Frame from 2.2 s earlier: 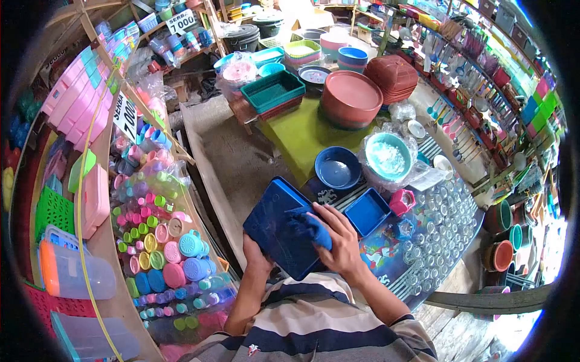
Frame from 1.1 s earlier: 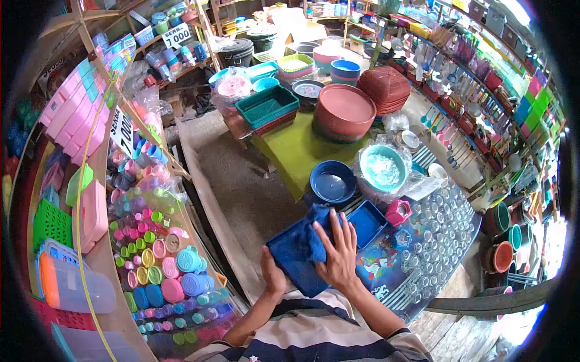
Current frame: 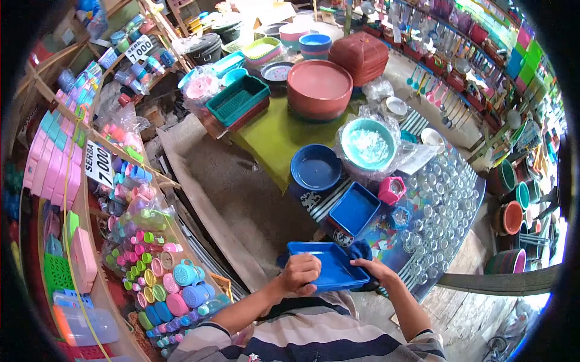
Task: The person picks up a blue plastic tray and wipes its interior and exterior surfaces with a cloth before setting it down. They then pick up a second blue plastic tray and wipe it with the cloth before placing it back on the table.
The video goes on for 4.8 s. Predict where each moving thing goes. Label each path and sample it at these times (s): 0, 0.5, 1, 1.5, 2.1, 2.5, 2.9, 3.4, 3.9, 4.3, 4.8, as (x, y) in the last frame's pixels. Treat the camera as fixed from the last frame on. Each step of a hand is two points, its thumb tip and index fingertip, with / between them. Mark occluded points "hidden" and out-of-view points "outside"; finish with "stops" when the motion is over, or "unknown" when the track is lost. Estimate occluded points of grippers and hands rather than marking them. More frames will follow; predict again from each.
blue cloth: (362, 253) (382, 226) (375, 222) (360, 245) (305, 253) (301, 254) (300, 248) stops
blue plastic tray: (328, 266) (358, 213) (355, 208) (355, 209) (355, 209) hidden hidden hidden hidden hidden hidden
left hand: (319, 288)/(310, 278) (338, 214)/(341, 208) (334, 206)/(337, 202) (334, 219)/(332, 204) (289, 270)/(284, 267) (283, 267)/(284, 268) (282, 263)/(280, 265) (281, 260)/(279, 261) (280, 265)/(277, 265) stops
right hand: (350, 264)/(352, 257) (373, 224)/(373, 225) (367, 219)/(368, 223) (357, 245)/(358, 246) (306, 254)/(308, 256) (298, 252)/(303, 249) stops

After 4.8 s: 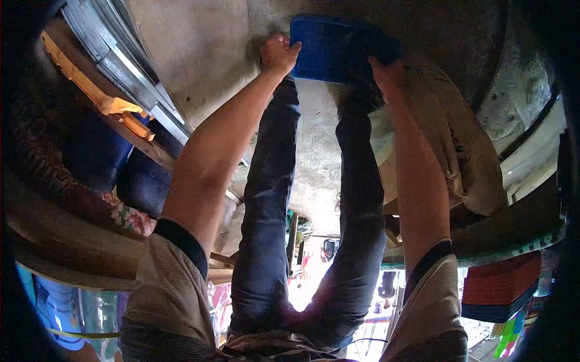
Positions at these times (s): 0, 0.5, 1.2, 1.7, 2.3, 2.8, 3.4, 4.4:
blue cloth: (382, 50) (382, 48) (370, 49) (391, 52) (329, 14) (326, 18) (329, 37) (351, 75)
blue plastic tray: (333, 50) (335, 46) (334, 43) (347, 40) (351, 37) (351, 44) (352, 40) (344, 51)
left hand: (300, 45)/(289, 45) (302, 39)/(291, 39) (299, 41)/(286, 40) (314, 38)/(300, 36) (313, 32)/(306, 24) (308, 16)/(323, 21) (322, 19)/(334, 23) (304, 4)/(315, 9)
right hand: (369, 54)/(392, 48) (368, 53)/(394, 45) (368, 51)/(387, 42) (380, 58)/(399, 52) (343, 20)/outside (342, 19)/(328, 1) (342, 39)/(326, 15) (369, 79)/(359, 45)

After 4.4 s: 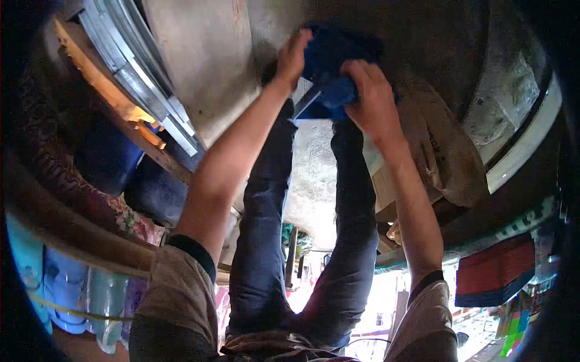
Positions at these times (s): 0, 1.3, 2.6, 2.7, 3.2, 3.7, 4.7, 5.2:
blue cloth: (337, 93) hidden hidden hidden hidden outside outside hidden
blue plastic tray: (333, 72) hidden hidden hidden hidden outside hidden hidden

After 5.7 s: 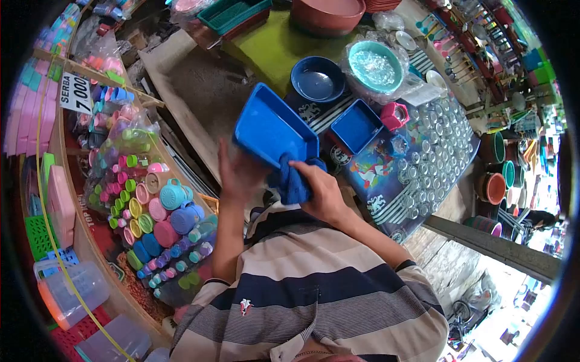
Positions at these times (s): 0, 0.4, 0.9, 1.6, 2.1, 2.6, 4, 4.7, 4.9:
blue cloth: (295, 179) (290, 168) (284, 179) (274, 150) (274, 157) (283, 151) (361, 171) (319, 160) (299, 178)
blue plastic tray: (275, 129) (264, 127) (258, 140) (284, 146) (282, 150) (281, 158) (313, 153) (306, 168) (300, 157)
left hand: (224, 140)/(256, 128) (271, 160)/(264, 135) (227, 163)/(256, 145) (286, 186)/(274, 154) (257, 179)/(275, 154) (261, 185)/(286, 164) (266, 159)/(275, 137) (285, 173)/(290, 160) (284, 160)/(286, 157)
right hand: (301, 195)/(292, 162) (282, 177)/(285, 144) (294, 199)/(276, 172) (261, 183)/(259, 142) (272, 187)/(260, 151) (283, 168)/(276, 134) (331, 183)/(333, 160) (302, 188)/(318, 146) (291, 197)/(289, 172)

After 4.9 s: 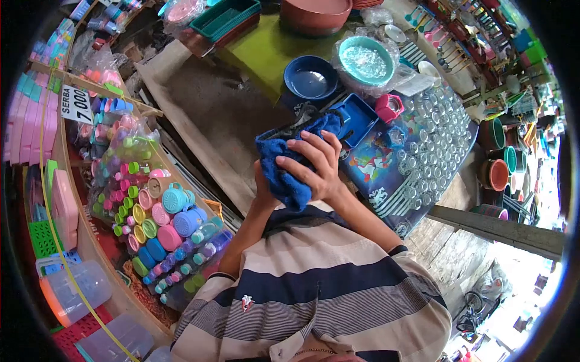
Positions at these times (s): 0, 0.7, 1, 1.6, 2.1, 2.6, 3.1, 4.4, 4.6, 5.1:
blue cloth: (290, 163) (311, 167) (329, 147) (292, 170) (303, 152) (295, 125) (343, 99) (386, 139) (380, 136) (370, 146)
blue plastic tray: (295, 149) (299, 116) (313, 114) (286, 132) (283, 134) (327, 149) (307, 135) (358, 132) (355, 125) (353, 120)
left hand: (280, 154)/(281, 150) (293, 125)/(302, 123) (302, 139)/(317, 127) (244, 127)/(271, 120) (247, 134)/(272, 125) (293, 139)/(294, 131) (262, 126)/(284, 117) (351, 119)/(352, 110) (341, 118)/(342, 109) (324, 121)/(323, 117)
right hand: (284, 183)/(280, 157) (309, 188)/(310, 155) (317, 166)/(328, 128) (299, 198)/(286, 168) (305, 174)/(297, 142) (295, 151)/(290, 111) (348, 125)/(346, 85) (379, 137)/(380, 141) (373, 131)/(374, 135) (367, 143)/(368, 143)

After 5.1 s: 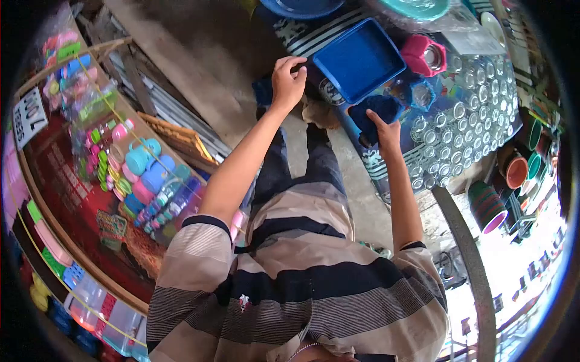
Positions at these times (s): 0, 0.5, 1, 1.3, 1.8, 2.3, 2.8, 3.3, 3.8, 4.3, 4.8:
blue cloth: (373, 115) (306, 121) (271, 111) (265, 100) (284, 83) (285, 82) (252, 93) (254, 62) (173, 115) (123, 174) (120, 224)
blue plastic tray: (264, 91) (264, 91) (264, 91) (264, 91) (266, 87) (264, 91) (237, 117) (215, 139) (195, 192) (158, 228) (177, 175)
left hand: (303, 66)/(303, 58) (254, 132)/(257, 130) (250, 124)/(254, 121) (256, 110)/(260, 108) (257, 97)/(254, 95) (251, 99)/(252, 100) (224, 129)/(231, 125) (185, 153)/(191, 137) (161, 198)/(153, 160) (127, 229)/(120, 190) (158, 186)/(151, 155)
right hand: (369, 111)/(373, 107) (310, 125)/(310, 124) (279, 111)/(278, 108) (261, 100)/(269, 97) (276, 86)/(289, 77) (277, 84)/(289, 77) (246, 94)/(253, 93) (244, 80)/(256, 68) (200, 131)/(160, 101) (145, 190)/(103, 148) (142, 240)/(114, 218)

